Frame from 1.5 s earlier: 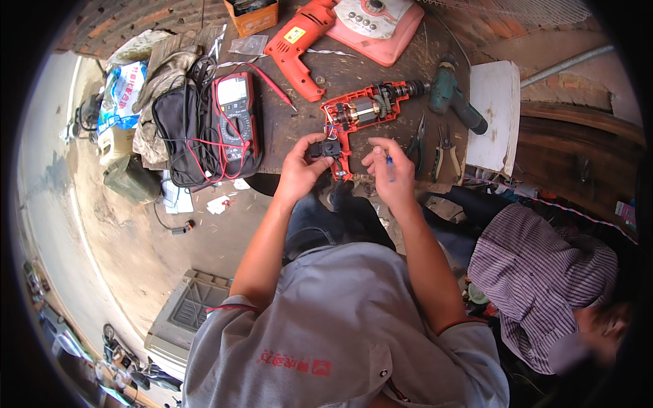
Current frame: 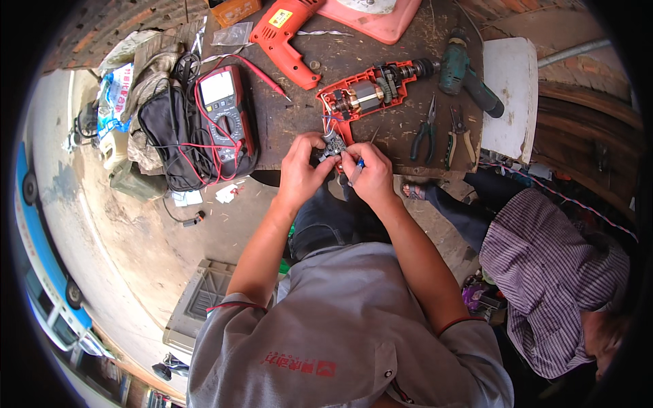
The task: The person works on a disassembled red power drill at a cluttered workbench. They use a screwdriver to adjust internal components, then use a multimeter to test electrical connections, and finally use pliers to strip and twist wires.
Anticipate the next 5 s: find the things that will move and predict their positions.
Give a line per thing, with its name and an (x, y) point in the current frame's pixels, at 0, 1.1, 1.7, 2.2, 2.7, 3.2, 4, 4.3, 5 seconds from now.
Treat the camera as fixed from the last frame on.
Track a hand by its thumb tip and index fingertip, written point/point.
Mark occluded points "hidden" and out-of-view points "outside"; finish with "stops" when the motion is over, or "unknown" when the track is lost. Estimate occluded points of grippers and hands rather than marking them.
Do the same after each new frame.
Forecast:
small blue-handled screwdriver: (358, 167) (396, 178) (368, 177) (359, 171) (361, 169) (355, 150) (346, 117) (343, 116) (342, 124)
black drill trigger switch: (330, 149) (335, 151) (330, 150) (332, 148) (333, 148) (332, 144) (332, 136) stops
left hand: (336, 159)/(319, 146) (342, 162)/(340, 129) (340, 160)/(335, 127) (340, 157)/(338, 129) (340, 156)/(339, 129) (339, 152)/(351, 134) (342, 139)/(345, 119) (341, 139)/(343, 121) (341, 142)/(344, 127)
right hand: (345, 154)/(350, 152) (376, 159)/(374, 147) (360, 174)/(367, 169) (353, 167)/(360, 162) (355, 157)/(361, 159) (348, 143)/(359, 143) (355, 137)/(357, 133) (353, 132)/(354, 127) (377, 140)/(380, 139)

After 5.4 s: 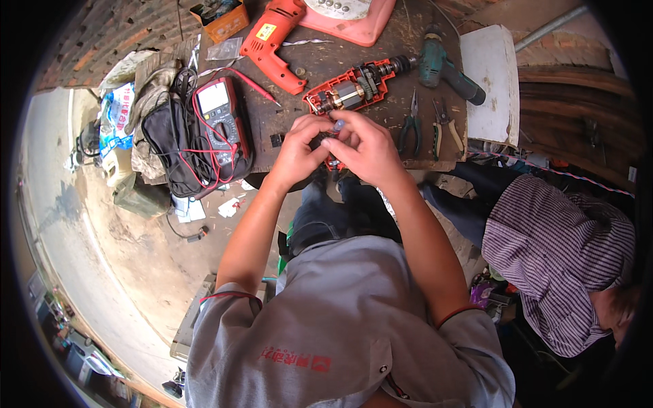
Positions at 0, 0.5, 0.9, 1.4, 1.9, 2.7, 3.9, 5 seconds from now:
small blue-handled screwdriver: (338, 128) (376, 112) (405, 117) (368, 122) stops
left hand: (327, 145)/(333, 126) (325, 156)/(328, 116) (321, 158)/(310, 124) (313, 158)/(308, 132) (341, 163)/(341, 155) (336, 152)/(335, 148) stops
right hand: (333, 138)/(337, 123) (363, 111)/(367, 114) (396, 120)/(407, 125) (335, 150)/(337, 139) (351, 154)/(347, 155) (355, 146)/(362, 145) (351, 147)/(351, 157) (345, 147)/(349, 151)

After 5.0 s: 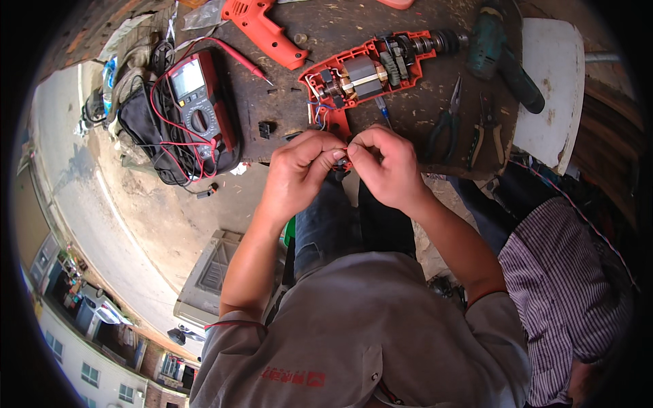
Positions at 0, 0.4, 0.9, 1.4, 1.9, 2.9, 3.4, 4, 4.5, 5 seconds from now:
green-handled needle-nose pliers: (450, 118) (450, 118) (450, 118) (450, 118) (450, 118) (450, 118) (462, 258) (419, 313) (424, 310) (429, 320)
tiny metal spring clip: (346, 150) (343, 149) (345, 144) (344, 148) (345, 157) (379, 199) (368, 244) (388, 266) (393, 264) (400, 269)
left hand: (340, 153)/(339, 148) (338, 151)/(336, 148) (337, 153)/(338, 146) (339, 153)/(338, 145) (345, 163)/(335, 137) (361, 206)/(372, 189) (347, 251)/(357, 229) (367, 266)/(376, 250) (371, 266)/(382, 247) (376, 273)/(388, 258)
right hand: (353, 148)/(358, 153) (351, 152)/(353, 142) (364, 142)/(358, 130) (367, 133)/(360, 135) (369, 144)/(366, 144) (417, 126)/(439, 126) (469, 272)/(452, 273) (432, 321)/(412, 321) (439, 318)/(416, 316) (442, 324)/(419, 324)

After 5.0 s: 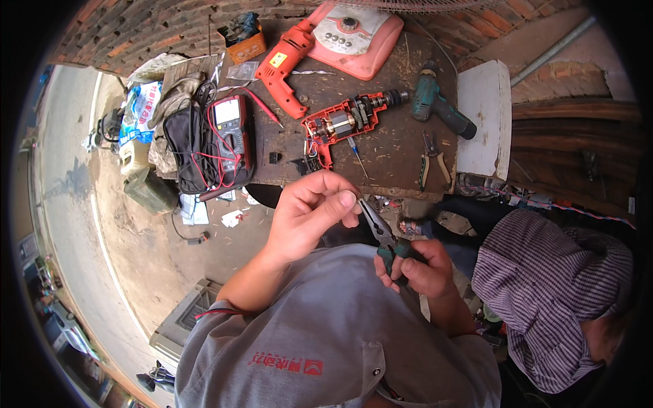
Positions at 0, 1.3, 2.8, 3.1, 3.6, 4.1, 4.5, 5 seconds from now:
left hand: (344, 195)/(352, 193) (339, 190)/(346, 199) (334, 183)/(341, 195) (338, 191)/(342, 198) (337, 195)/(340, 202) (339, 192)/(346, 200) stops
right hand: (404, 262)/(387, 274) (387, 263)/(367, 258) (392, 269)/(374, 258) (390, 265)/(368, 258) (389, 265)/(368, 260) (391, 264)/(371, 258) (394, 262)/(374, 257) (387, 258)/(373, 261)

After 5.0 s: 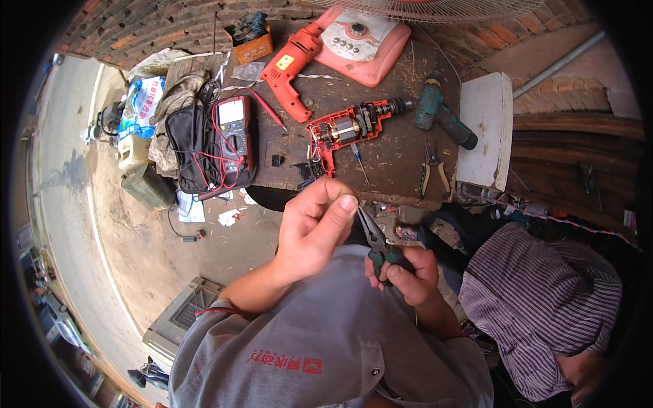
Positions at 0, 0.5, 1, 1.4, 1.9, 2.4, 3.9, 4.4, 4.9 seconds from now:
green-handled needle-nose pliers: (380, 247) (371, 249) (415, 241) (408, 247) (400, 252) (403, 251) (412, 245) (414, 246) (428, 190)
tiny metal spring clip: (358, 204) (355, 200) (333, 221) (331, 232) (336, 250) (335, 247) (345, 241) (347, 245) (291, 193)
left hand: (346, 200)/(350, 208) (343, 190)/(347, 206) (323, 216)/(315, 237) (323, 225)/(317, 242) (336, 248)/(316, 255) (340, 240)/(314, 252) (345, 233)/(331, 249) (344, 233)/(338, 254) (280, 186)/(287, 195)
right hand: (387, 269)/(373, 271) (376, 273)/(370, 263) (413, 263)/(429, 249) (434, 254)/(438, 241) (439, 255)/(443, 246) (441, 253)/(447, 246) (449, 252)/(457, 242) (443, 252)/(451, 239) (422, 214)/(429, 208)

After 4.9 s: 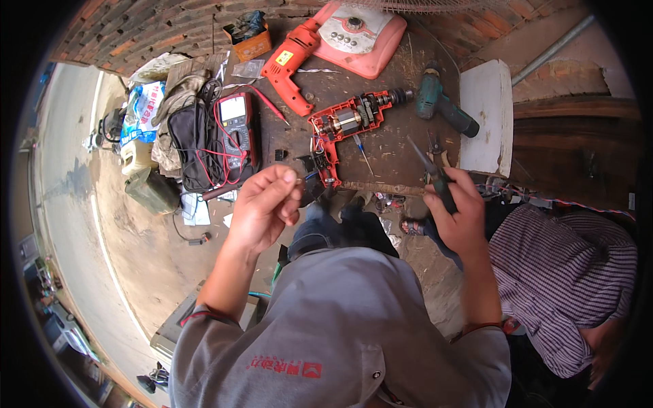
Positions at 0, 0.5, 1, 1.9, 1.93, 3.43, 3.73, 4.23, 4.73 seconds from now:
green-handled needle-nose pliers: (434, 173) (411, 157) stops
tiny metal spring clip: (298, 180) (310, 176) (320, 163) stops
left hand: (287, 173)/(293, 182) (305, 176)/(309, 182) (311, 158)/(318, 164) (312, 157)/(318, 162) (312, 157)/(318, 162) (317, 160)/(322, 167) stops
right hand: (429, 198)/(435, 192) (363, 175)/(367, 164) (331, 165)/(333, 160) stops

